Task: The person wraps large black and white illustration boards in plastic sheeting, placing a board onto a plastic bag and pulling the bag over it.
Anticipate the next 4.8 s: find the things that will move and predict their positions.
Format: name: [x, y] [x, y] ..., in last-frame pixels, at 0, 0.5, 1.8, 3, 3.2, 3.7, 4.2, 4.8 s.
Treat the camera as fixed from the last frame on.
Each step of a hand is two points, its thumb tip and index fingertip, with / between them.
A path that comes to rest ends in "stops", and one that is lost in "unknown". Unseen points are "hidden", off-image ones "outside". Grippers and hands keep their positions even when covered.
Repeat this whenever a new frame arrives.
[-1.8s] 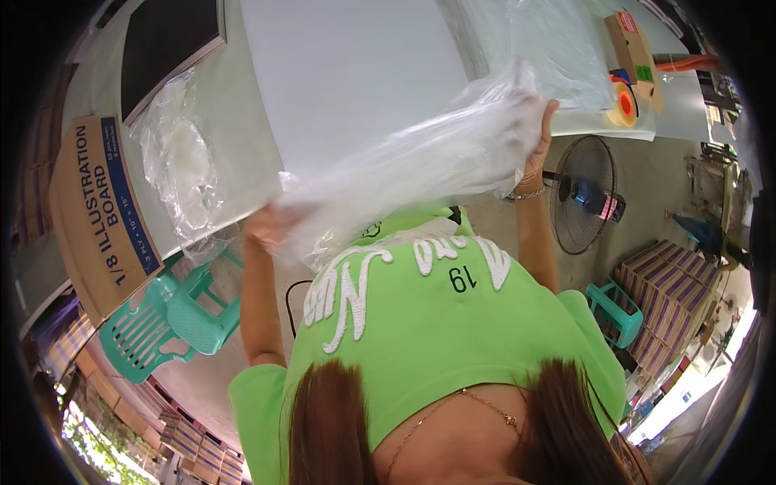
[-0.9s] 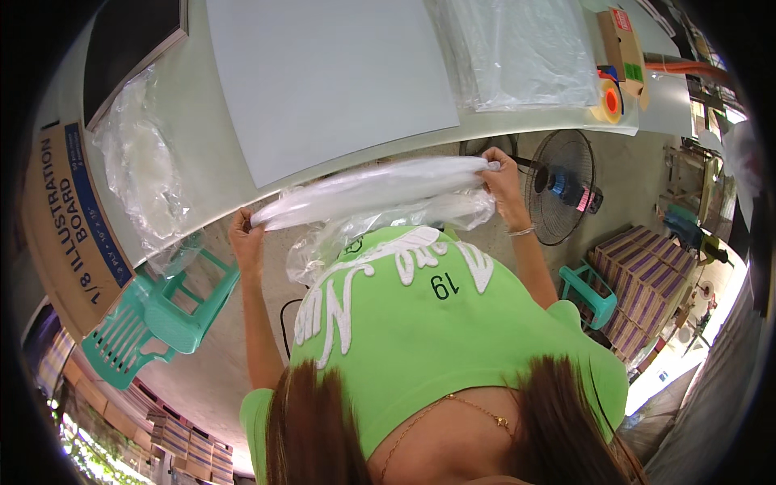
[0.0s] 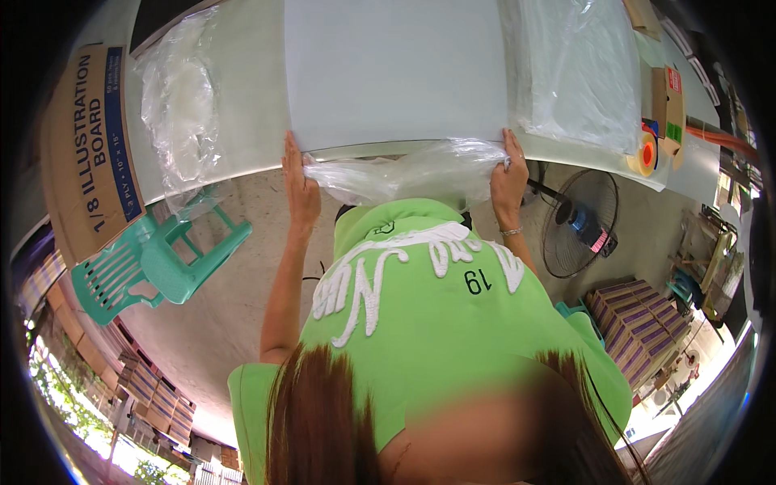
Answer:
large black and white illustration board: [395, 55] [394, 48] outside [250, 77] outside hidden [575, 44] [606, 257]
clear plastic bag: [406, 170] [400, 164] [404, 27] outside outside outside [481, 46] [496, 184]
clear plastic bag: hidden hidden [438, 111] [606, 151] [613, 150] [643, 146] [600, 185] [565, 75]
left hand: [305, 168]/[291, 133] [300, 177]/[293, 135] [142, 68]/[153, 10] unknown
right hand: [505, 164]/[509, 128] [517, 173]/[515, 137] [638, 111]/[650, 75] [711, 113]/[705, 95] [696, 86]/[687, 70] [689, 74]/[676, 61] [650, 104]/[641, 97] [618, 143]/[606, 116]

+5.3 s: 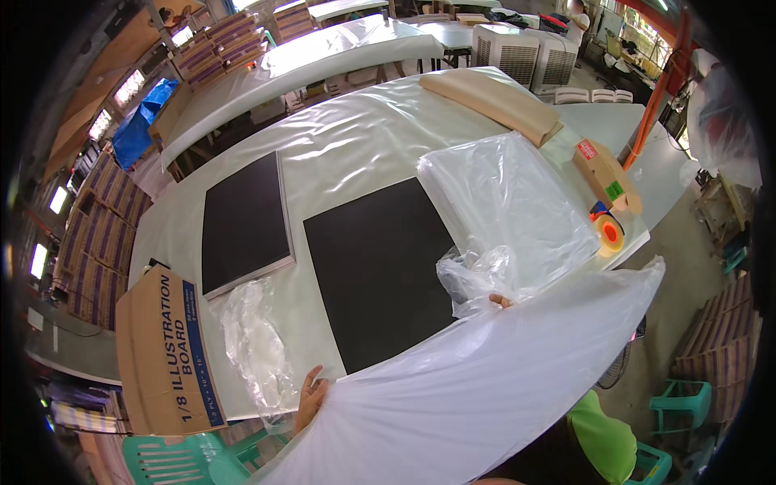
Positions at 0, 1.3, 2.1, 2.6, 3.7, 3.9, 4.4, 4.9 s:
large black and white illustration board: [473, 388] [459, 397] [447, 397] [396, 280] [534, 231] [513, 214] [500, 208] [504, 212]
clear plastic bag: [473, 382] [460, 391] [447, 391] [396, 280] [534, 231] [513, 214] [500, 208] [504, 212]
clear plastic bag: [475, 276] [476, 278] [478, 287] [519, 341] [535, 340] [556, 323] [555, 323] [555, 309]
left hand: [325, 383]/[321, 368] [328, 372]/[311, 360] [231, 452]/[244, 443] [328, 380]/[331, 380] [492, 290]/[482, 274] [498, 285]/[479, 266] stops
right hand: [528, 304]/[523, 291] [485, 318]/[485, 307] [584, 319]/[553, 317] [484, 324]/[484, 318] [607, 287]/[605, 289] [602, 244]/[602, 245] [583, 227]/[584, 221] [579, 215]/[581, 209]

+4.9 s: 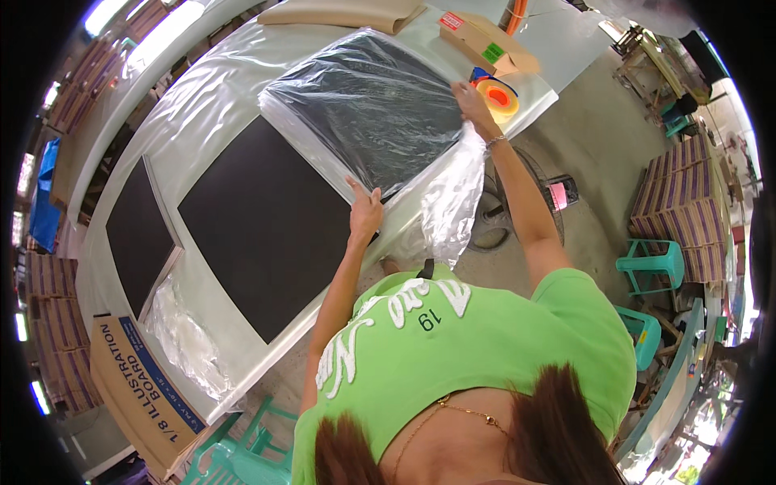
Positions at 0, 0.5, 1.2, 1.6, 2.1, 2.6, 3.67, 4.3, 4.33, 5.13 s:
large black and white illustration board: [367, 109] [348, 116] stops
clear plastic bag: [367, 109] [348, 116] stops
clear plastic bag: [455, 194] [336, 222] [225, 286] [212, 294] [222, 294] [224, 300] [211, 308] [241, 306] [238, 306] [214, 281]
left hand: [375, 192]/[343, 177] [330, 183]/[317, 175] [186, 289]/[216, 272] [163, 300]/[191, 281] [175, 281]/[199, 273] [200, 271]/[207, 271] [193, 277]/[202, 271] [236, 272]/[234, 263] [223, 272]/[227, 265] [149, 326]/[144, 307]
right hand: [450, 86]/[455, 80] [316, 131]/[294, 139] [233, 263]/[205, 235] [231, 269]/[205, 245] [235, 264]/[211, 240] [219, 269]/[197, 246] [190, 257]/[186, 253] [205, 227]/[211, 224] [212, 234]/[217, 233] [286, 224]/[275, 253]

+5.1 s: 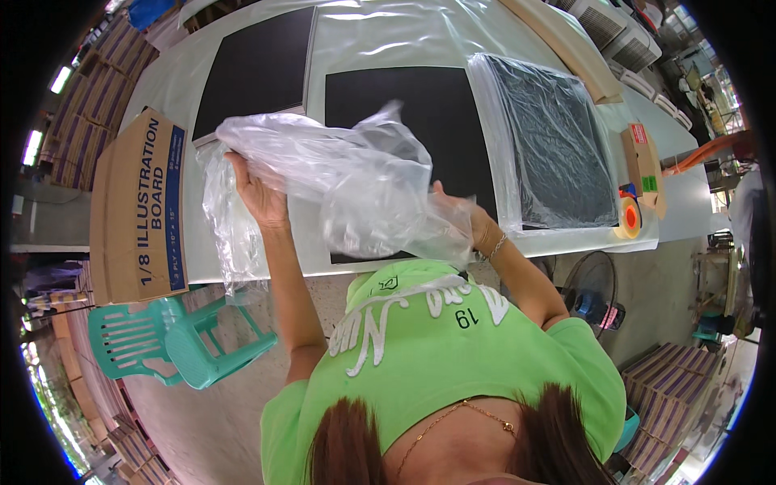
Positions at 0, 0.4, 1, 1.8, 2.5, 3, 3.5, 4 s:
large black and white illustration board: [410, 152] [410, 152] [410, 152] [410, 152] [410, 152] [409, 170] stops
clear plastic bag: [352, 176] [395, 159] [337, 214] [453, 190] [407, 242] [417, 276] [418, 277] [425, 269]
left hand: [228, 162]/[243, 140] [273, 201]/[293, 179] [215, 168]/[231, 144] [328, 250]/[352, 245] [306, 256]/[301, 246] [329, 294]/[328, 250] [336, 293]/[338, 251] [326, 279]/[339, 257]
right hand: [456, 183]/[425, 198] [570, 160]/[535, 108] [463, 186]/[431, 220] [578, 130]/[542, 100] [503, 233]/[503, 216] [505, 267]/[502, 236] [503, 268]/[501, 239] [525, 260]/[516, 232]

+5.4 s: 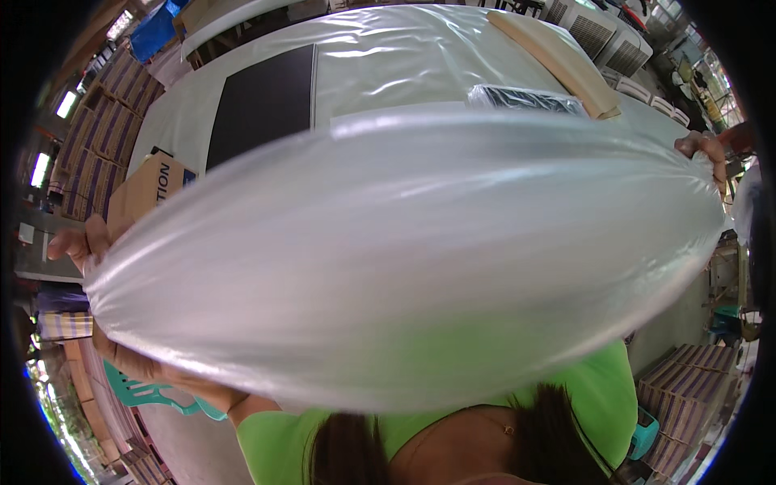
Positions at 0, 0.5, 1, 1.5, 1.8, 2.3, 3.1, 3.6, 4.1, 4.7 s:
large black and white illustration board: [406, 267] [447, 172] [427, 159] [419, 169] [423, 174] [444, 335] [440, 351] [433, 356] [430, 353] [430, 340]
clear plastic bag: [406, 255] [452, 148] [435, 146] [426, 157] [429, 162] [445, 322] [441, 344] [433, 350] [430, 353] [430, 340]
left hand: [91, 286]/[71, 206] [127, 240]/[140, 176] [167, 214]/[183, 175] [197, 217]/[211, 186] [206, 233]/[218, 204] [262, 288]/[268, 243] [314, 258]/[310, 250] [318, 257]/[310, 251] [315, 247]/[311, 240] [313, 276]/[308, 257]
right hand: [700, 187]/[699, 134] [687, 153]/[681, 131] [614, 125]/[595, 109] [596, 146]/[574, 122] [595, 162]/[576, 136] [612, 236]/[588, 206] [498, 235]/[493, 219] [487, 237]/[486, 228] [492, 231]/[491, 225] [498, 247]/[494, 239]

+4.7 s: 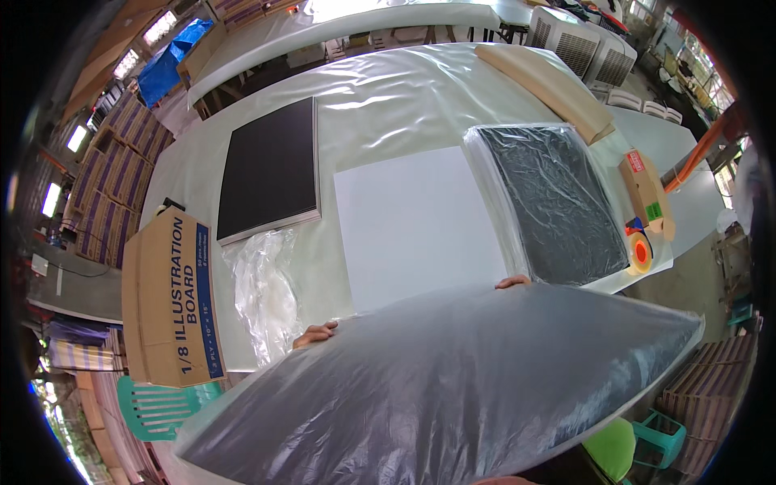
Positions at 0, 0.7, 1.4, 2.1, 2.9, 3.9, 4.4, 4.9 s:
large black and white illustration board: [443, 388] [491, 173] [549, 204] stops
clear plastic bag: [443, 388] [491, 173] [549, 204] stops
crumpled clear plastic bags: [267, 295] [267, 295] [267, 295] [267, 295] [259, 290] [262, 301] [259, 306] [258, 318]
left hand: [328, 332]/[322, 313] [444, 283]/[419, 257] [536, 284]/[513, 251] [358, 321]/[350, 313] [267, 320]/[256, 317] [265, 317]/[259, 308] [263, 336]/[256, 326] [263, 339]/[262, 333]
right hand: [504, 294]/[499, 287] [580, 245]/[581, 239] [619, 239]/[623, 231] [486, 225]/[479, 221] [367, 305]/[362, 309] [368, 305]/[362, 307] [367, 308]/[358, 305] [364, 316]/[359, 307]

